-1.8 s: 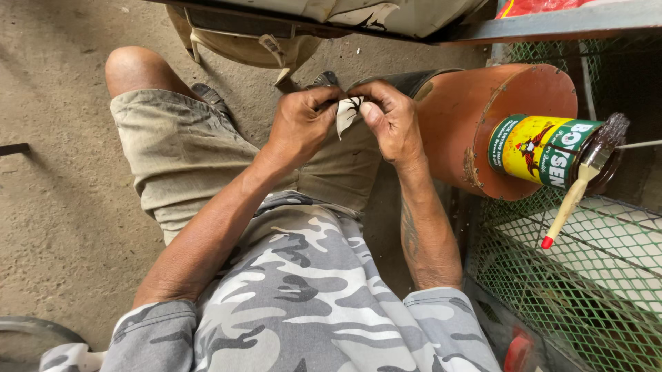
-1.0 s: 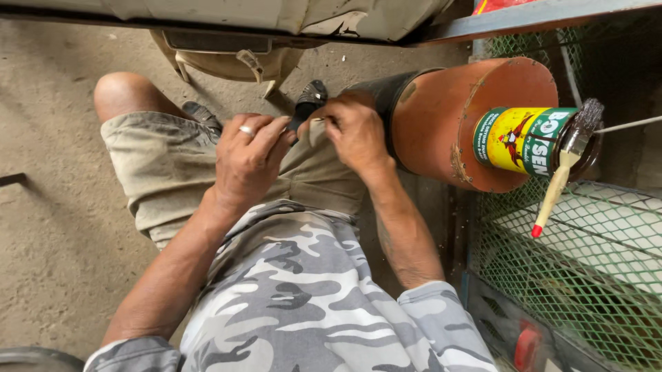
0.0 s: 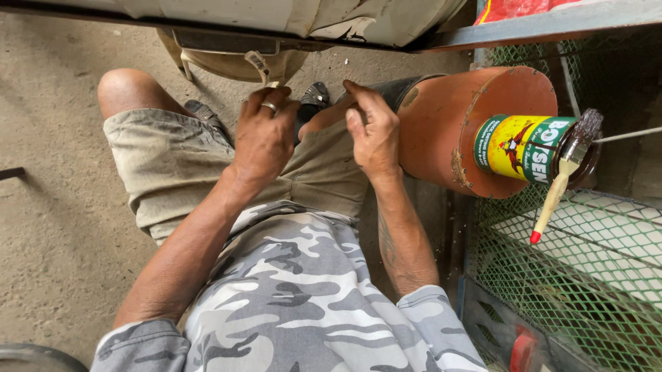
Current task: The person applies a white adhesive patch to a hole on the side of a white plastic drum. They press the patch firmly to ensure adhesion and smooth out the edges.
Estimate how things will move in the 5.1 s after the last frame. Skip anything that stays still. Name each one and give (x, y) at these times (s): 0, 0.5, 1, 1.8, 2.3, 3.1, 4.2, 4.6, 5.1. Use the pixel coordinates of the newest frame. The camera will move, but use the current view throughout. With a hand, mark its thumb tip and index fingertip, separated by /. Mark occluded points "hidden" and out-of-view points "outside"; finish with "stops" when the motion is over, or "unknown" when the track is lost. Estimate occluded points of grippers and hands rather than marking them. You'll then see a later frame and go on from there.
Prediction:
white adhesive tape patch: hidden hidden hidden hidden hidden (346, 33) (347, 45) (343, 40) (338, 46)
left hand: (288, 118)/(296, 103) (359, 47)/(364, 16) (351, 32)/outside (351, 39)/(383, 10) (353, 29)/outside (334, 63)/(342, 54) (340, 22)/(349, 39) (338, 36)/(343, 64) (340, 53)/(349, 71)
right hand: (351, 108)/(349, 84) (402, 62)/(410, 20) (401, 40)/(410, 3) (400, 39)/(410, 1) (401, 40)/outside (388, 33)/(395, 19) (383, 35)/outside (374, 40)/outside (373, 38)/outside

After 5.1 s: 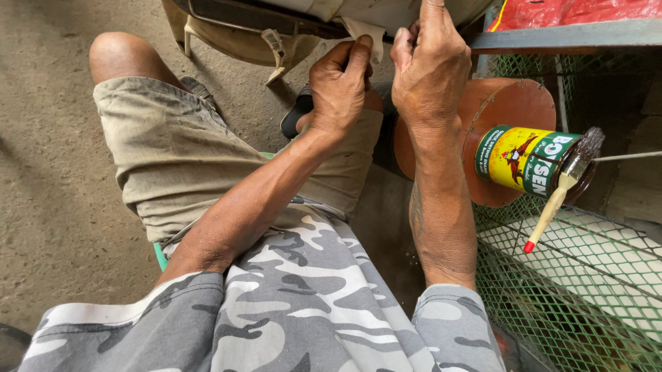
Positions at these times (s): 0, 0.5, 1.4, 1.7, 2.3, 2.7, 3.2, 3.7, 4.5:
left hand: (367, 43)/(372, 63) (368, 50)/(374, 67) (359, 63)/(368, 63) (351, 23)/(362, 48) (354, 26)/(360, 52) (352, 30)/(363, 48) (352, 33)/(363, 51) (352, 35)/(363, 51) (342, 45)/(348, 51)

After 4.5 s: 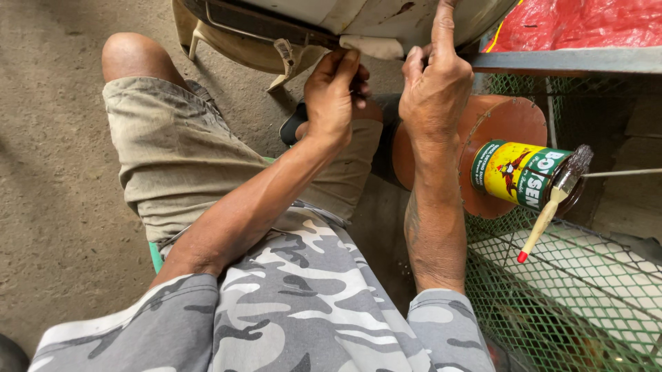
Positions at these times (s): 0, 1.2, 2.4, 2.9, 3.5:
white adhesive tape patch: (374, 46) (379, 44) (363, 38) (376, 47) (372, 48)
left hand: (353, 53)/(358, 59) (387, 101)/(359, 53) (296, 13)/outside (287, 12)/outside (329, 35)/(335, 63)
right hand: (420, 54)/outside (422, 63)/(451, 26) (388, 38)/(356, 50) (381, 52)/(360, 62) (384, 60)/(365, 66)

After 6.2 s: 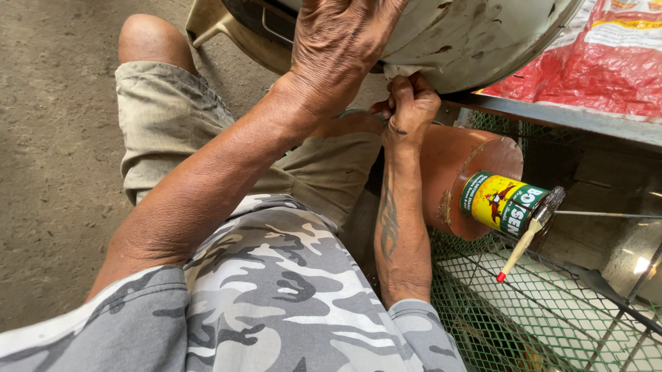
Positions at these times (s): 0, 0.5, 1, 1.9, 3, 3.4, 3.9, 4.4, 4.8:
right hand: (402, 81)/(395, 91) (403, 79)/(386, 93) (396, 65)/(377, 87) (395, 78)/(381, 96) (401, 82)/(392, 100) (397, 71)/(400, 83) (398, 71)/(398, 93) stops

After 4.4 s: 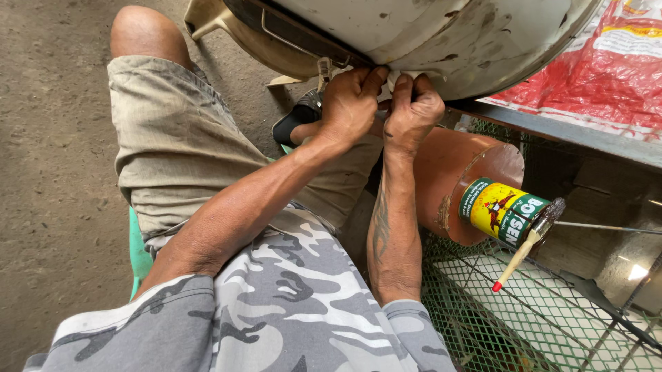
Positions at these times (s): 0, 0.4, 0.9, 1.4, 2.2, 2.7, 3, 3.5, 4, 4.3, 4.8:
white adhesive tape patch: (399, 77) (401, 80) (400, 80) (404, 80) (408, 82) (411, 83) (412, 83) (415, 83) stops
left hand: (384, 71)/(380, 94) (383, 69)/(381, 91) (381, 68)/(376, 92) (384, 70)/(379, 95) (381, 69)/(373, 98) (381, 68)/(376, 93) (381, 68)/(375, 96) (383, 73)/(378, 97) (396, 101)/(397, 83) (397, 107)/(393, 86) (393, 104)/(391, 89)
right hand: (407, 76)/(401, 95) (409, 80)/(402, 98) (409, 81)/(398, 100) (400, 81)/(393, 102) (408, 88)/(396, 104) (413, 91)/(403, 113) (413, 93)/(404, 115) (423, 91)/(411, 105) (426, 86)/(415, 99) (421, 87)/(411, 99) (420, 88)/(408, 108)

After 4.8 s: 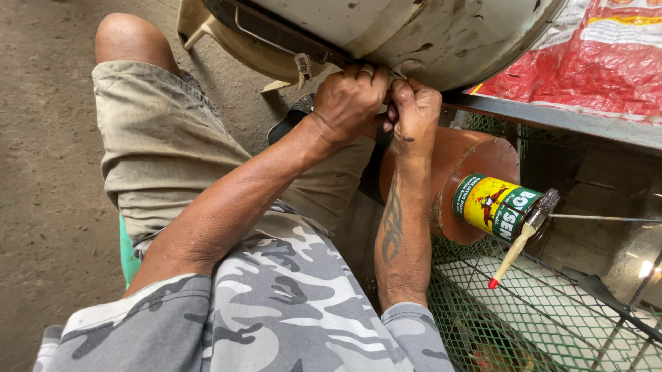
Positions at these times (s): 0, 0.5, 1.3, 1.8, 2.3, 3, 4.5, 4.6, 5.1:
white adhesive tape patch: (399, 74) (408, 74) (405, 67) (405, 63) (402, 63) (408, 63) (403, 82) (401, 85) (407, 77)
left hand: (379, 98)/(375, 84) (384, 82)/(382, 81) (398, 79)/(392, 85) (405, 82)/(400, 85) (405, 81)/(401, 85) (411, 83)/(407, 84) (390, 75)/(379, 95) (389, 73)/(379, 95) (387, 71)/(380, 94)
right hand: (402, 80)/(392, 102) (385, 115)/(401, 95) (359, 116)/(375, 102) (363, 113)/(376, 100) (359, 111)/(377, 100) (371, 107)/(390, 94) (402, 82)/(403, 85) (401, 84)/(402, 86) (411, 83)/(409, 93)

